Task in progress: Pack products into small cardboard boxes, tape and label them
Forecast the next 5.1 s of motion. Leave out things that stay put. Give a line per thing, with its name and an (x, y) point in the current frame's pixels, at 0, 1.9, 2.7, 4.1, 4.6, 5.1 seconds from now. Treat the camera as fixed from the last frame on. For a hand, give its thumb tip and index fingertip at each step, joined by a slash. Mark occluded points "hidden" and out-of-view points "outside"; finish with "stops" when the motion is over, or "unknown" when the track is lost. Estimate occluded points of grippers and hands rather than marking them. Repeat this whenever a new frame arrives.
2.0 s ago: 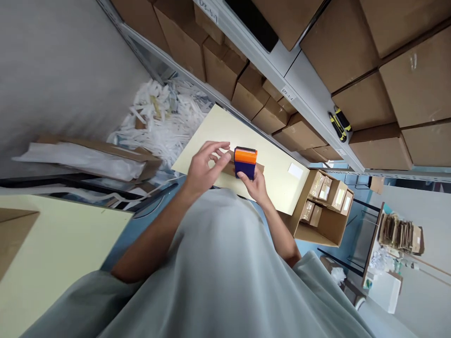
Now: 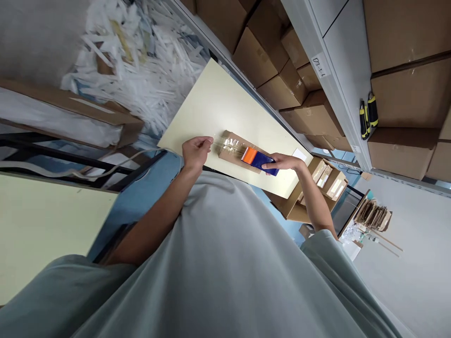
small cardboard box with white label: (236, 150) hidden (248, 154) stops
orange and blue tape dispenser: (259, 161) (281, 173) (281, 170) (355, 72) stops
right hand: (259, 172)/(265, 170) (277, 179)/(280, 181) (274, 173)/(274, 170) (279, 155)/(287, 144) (243, 166)/(252, 161) unknown

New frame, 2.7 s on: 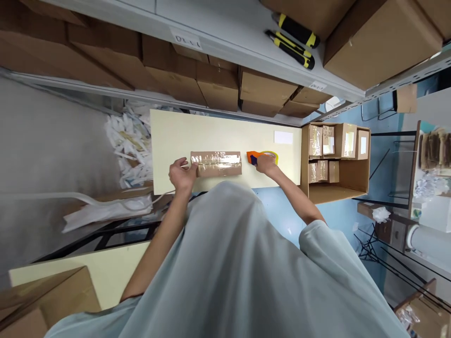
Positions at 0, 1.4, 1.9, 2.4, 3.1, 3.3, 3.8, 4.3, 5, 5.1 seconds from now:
small cardboard box with white label: (216, 163) (216, 163) (218, 162) (218, 164) (206, 151) (206, 150) (203, 147) (199, 147) stops
orange and blue tape dispenser: (261, 158) outside outside outside outside outside outside outside (208, 67) (215, 134)
left hand: (195, 163)/(191, 158) (188, 164)/(182, 155) (210, 162)/(200, 161) (195, 166)/(197, 160) (180, 168)/(178, 158) (188, 166)/(185, 155) (222, 163)/(221, 151) (226, 101)/(226, 82) (216, 162)/(210, 153) (220, 173)/(213, 168)
right hand: (254, 165)/(256, 162) (233, 146)/(240, 130) (220, 175)/(232, 166) unknown

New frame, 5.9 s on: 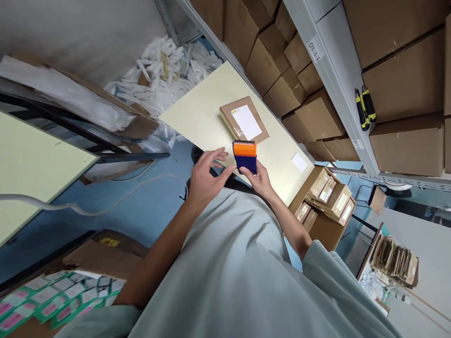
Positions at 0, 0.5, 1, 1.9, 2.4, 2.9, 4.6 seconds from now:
orange and blue tape dispenser: (245, 157) (253, 163) (253, 167) (267, 167) (269, 171) (267, 167) (248, 167)
left hand: (233, 164)/(229, 152) (243, 157)/(246, 155) (239, 161)/(242, 165) (233, 173)/(239, 171) (230, 201)/(236, 180) unknown
right hand: (239, 166)/(238, 161) (247, 180)/(249, 170) (251, 181)/(253, 175) (264, 180)/(267, 177) (267, 179)/(269, 180) (265, 177)/(268, 177) (241, 174)/(245, 172)

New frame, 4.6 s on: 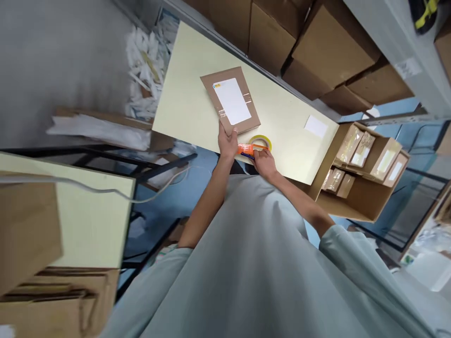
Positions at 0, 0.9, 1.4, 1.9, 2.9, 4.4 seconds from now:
small cardboard box with white label: (230, 100) (235, 107) (231, 114) (226, 122) (226, 119) (218, 117)
orange and blue tape dispenser: (254, 148) (280, 128) (248, 143) (246, 152) (260, 139) (280, 115)
right hand: (249, 158)/(254, 154) (277, 139)/(280, 134) (253, 152)/(246, 142) (246, 160)/(242, 155) (266, 147)/(260, 141) (267, 119)/(269, 121)

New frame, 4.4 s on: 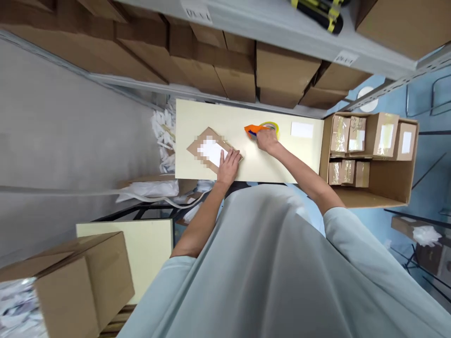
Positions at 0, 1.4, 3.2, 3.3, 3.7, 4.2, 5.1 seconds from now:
small cardboard box with white label: (213, 152) (213, 150) (223, 151) (231, 153) (236, 155) (260, 155) (274, 152)
left hand: (238, 164)/(242, 157) (231, 159)/(230, 156) (206, 138)/(201, 144) (218, 151)/(210, 153) (228, 154)/(220, 156) (250, 153)/(245, 156) (256, 150)/(253, 150)
right hand: (251, 139)/(254, 139) (245, 143)/(245, 137) (238, 151)/(235, 155) (248, 156)/(249, 153) (254, 154)/(257, 154) unknown

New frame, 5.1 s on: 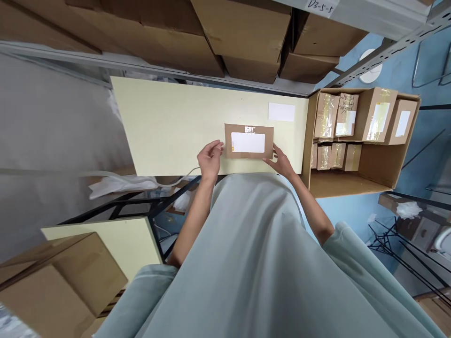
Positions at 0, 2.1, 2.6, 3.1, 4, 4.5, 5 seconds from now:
white shipping label sheet: (281, 112) (266, 107) (258, 107) (259, 107) (251, 137) (260, 146) (261, 141)
left hand: (222, 143)/(222, 142) (264, 102)/(257, 105) (253, 96)/(248, 104) (254, 98)/(250, 107) (235, 129)/(229, 138) (252, 171)/(247, 174) (251, 174)/(246, 173)
right hand: (261, 157)/(269, 141) (266, 111)/(265, 108) (267, 111)/(267, 102) (263, 114)/(265, 104) (268, 110)/(263, 113) (265, 152)/(273, 155) (265, 147)/(274, 153)

